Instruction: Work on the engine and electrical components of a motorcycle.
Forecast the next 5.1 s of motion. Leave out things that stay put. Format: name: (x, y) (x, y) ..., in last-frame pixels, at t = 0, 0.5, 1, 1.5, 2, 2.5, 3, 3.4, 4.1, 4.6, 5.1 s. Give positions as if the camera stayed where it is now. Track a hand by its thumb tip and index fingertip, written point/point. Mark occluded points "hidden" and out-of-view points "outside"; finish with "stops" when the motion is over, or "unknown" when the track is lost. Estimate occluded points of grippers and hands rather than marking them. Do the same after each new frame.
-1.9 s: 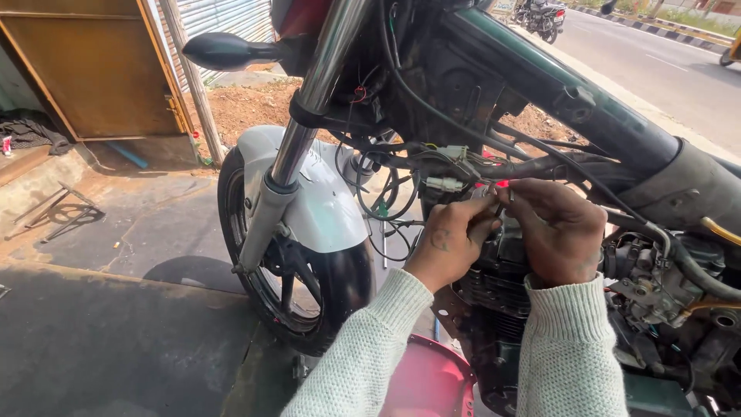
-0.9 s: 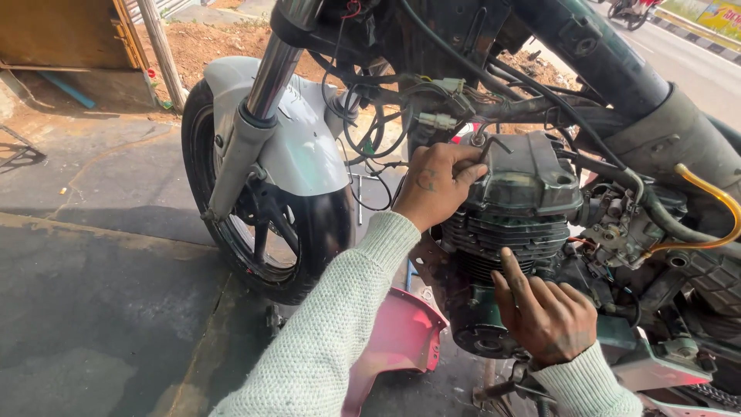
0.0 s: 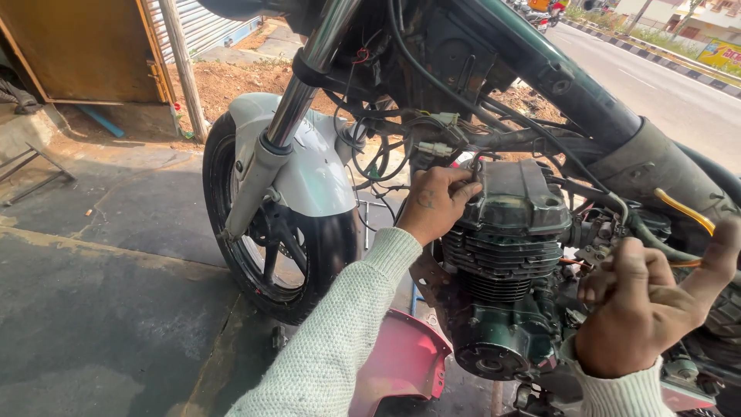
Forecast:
left hand: (478, 187)/(473, 179) (482, 188)/(479, 181) (480, 178)/(478, 173) (477, 182)/(473, 175) (476, 190)/(475, 183) (472, 178)/(471, 177) (471, 169)/(468, 158) (469, 178)/(465, 164) (465, 190)/(467, 178) (467, 189)/(463, 184) (460, 186)/(463, 175)
right hand: (594, 250)/(651, 216) outside (516, 185)/(522, 170) (477, 172)/(481, 136) (476, 179)/(479, 145) (485, 176)/(492, 152) (458, 227)/(473, 197) (464, 224)/(473, 190) (466, 176)/(471, 154) (476, 162)/(474, 150) (471, 166)/(469, 137)

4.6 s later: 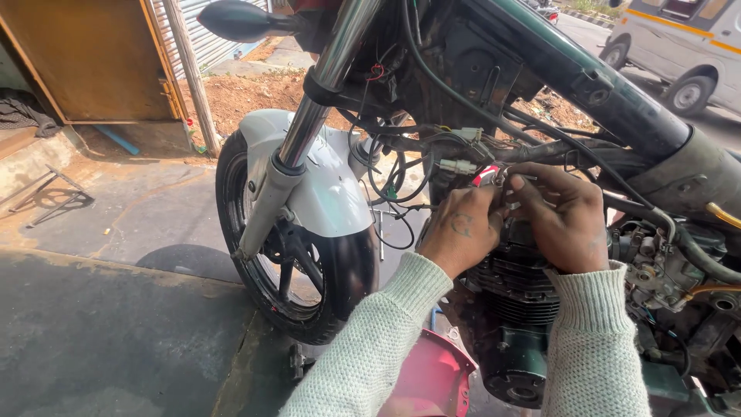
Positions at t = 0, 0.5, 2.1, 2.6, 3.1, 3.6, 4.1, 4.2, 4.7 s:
black L-shaped Allen key: (504, 177) hidden hidden hidden hidden (501, 187) (513, 190) (521, 189) (514, 182)
right hand: (513, 183)/(509, 170) (510, 190)/(507, 158) (487, 214)/(497, 204) unknown

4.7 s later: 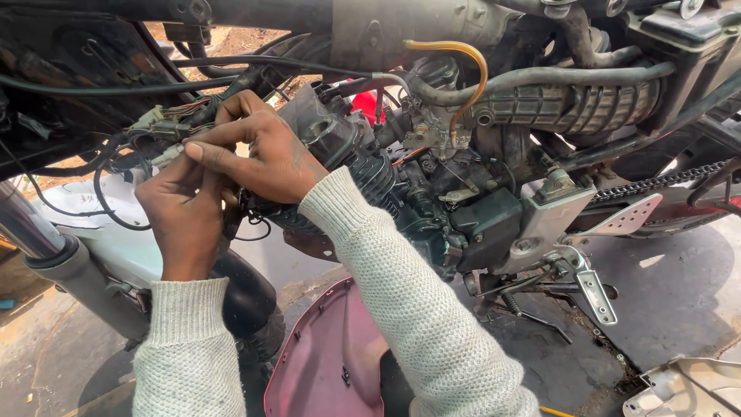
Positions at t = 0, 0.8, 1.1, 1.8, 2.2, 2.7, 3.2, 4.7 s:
black L-shaped Allen key: (210, 125) (199, 119) hidden hidden hidden (205, 126) (228, 135) hidden
left hand: (219, 150)/(223, 137) (199, 130)/(205, 119) (206, 130)/(219, 115) (225, 118)/(226, 145) (208, 136)/(219, 128) (205, 132)/(220, 134) (243, 138)/(241, 122) (183, 128)/(176, 122)
right hand: (192, 158)/(193, 141) (212, 123)/(216, 107) (217, 127)/(217, 113) (227, 93)/(226, 128) (227, 84)/(226, 119) (227, 94)/(235, 111) (233, 98)/(238, 103) (270, 147)/(274, 113)

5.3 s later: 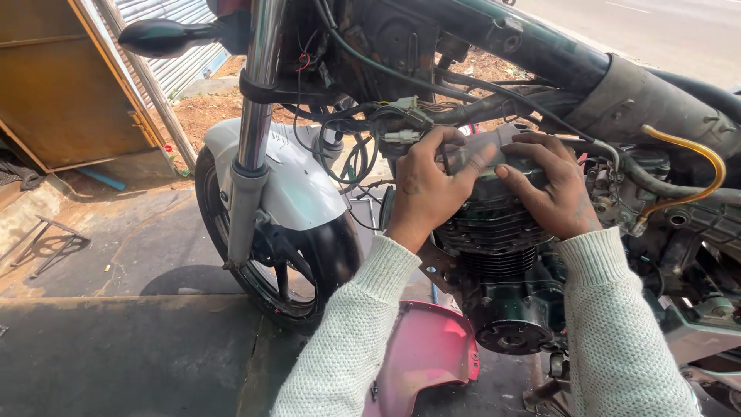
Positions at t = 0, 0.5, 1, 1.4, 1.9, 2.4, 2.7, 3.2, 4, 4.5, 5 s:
black L-shaped Allen key: (443, 156) (446, 152) (449, 148) (443, 140) (453, 159) (445, 144) (447, 151) (457, 138) (456, 162) (455, 156) (454, 151)
left hand: (493, 159)/(466, 141) (471, 141)/(461, 139) (431, 136)/(441, 131) (454, 137)/(454, 153) (457, 159)/(462, 146) (416, 137)/(438, 138) (435, 135)/(443, 130) (458, 148)/(458, 139) (447, 145)/(448, 136) (443, 137)/(449, 142) (456, 156)/(452, 147)

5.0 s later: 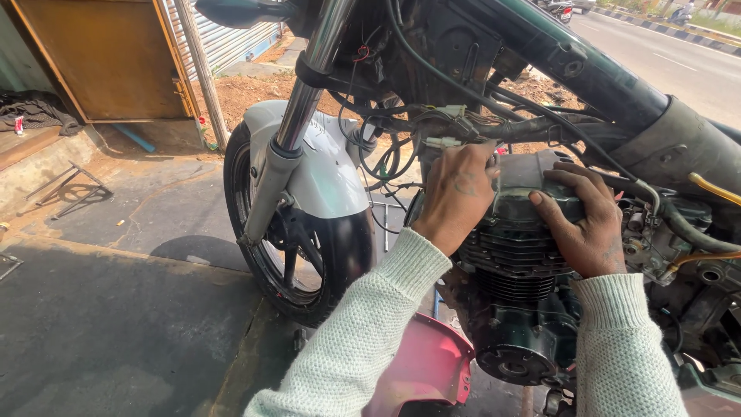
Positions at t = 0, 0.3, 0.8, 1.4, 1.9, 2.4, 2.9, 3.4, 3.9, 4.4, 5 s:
black L-shaped Allen key: (497, 162) (490, 164) (478, 167) (483, 159) (484, 161) (485, 162) (485, 164) (484, 156) (490, 164) (496, 171) (481, 167)
left hand: (499, 167)/(496, 159) (487, 170)/(491, 177) (498, 165)/(488, 150) (505, 150)/(496, 163) (507, 170)/(503, 181) (512, 171)/(505, 141) (466, 145)/(484, 153) (504, 153)/(496, 165) (495, 168)/(503, 167) (487, 156)/(489, 152) (463, 144)/(493, 162)

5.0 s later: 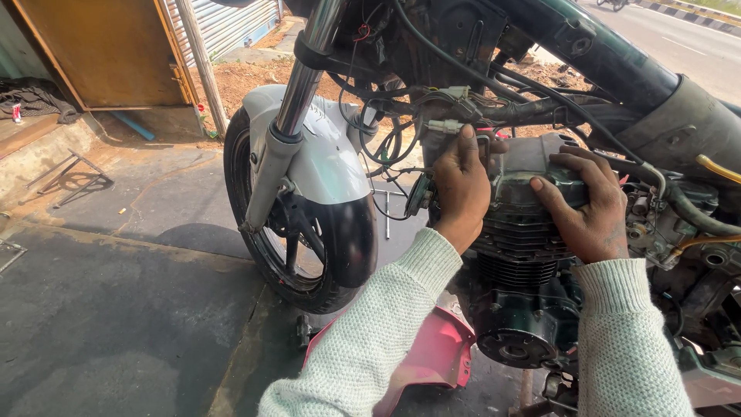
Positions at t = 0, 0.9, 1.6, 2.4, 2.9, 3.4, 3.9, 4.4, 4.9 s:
black L-shaped Allen key: (486, 148) (488, 146) hidden hidden hidden (512, 165) (534, 249) (546, 178) (519, 140)
left hand: (468, 125)/(499, 144) (477, 129)/(489, 141) (471, 130)/(488, 138) (506, 132)/(509, 143) (504, 130)/(506, 141) (504, 192)/(506, 175) (497, 200)/(502, 179) (504, 194)/(512, 164) (519, 169)/(518, 155)
right hand: (533, 185)/(556, 160) (487, 175)/(500, 152) (483, 137)/(495, 145) (496, 138)/(501, 149) (507, 146)/(508, 133) (537, 188)/(543, 170) (543, 282)/(544, 274) (566, 169)/(572, 144) (522, 144)/(526, 128)

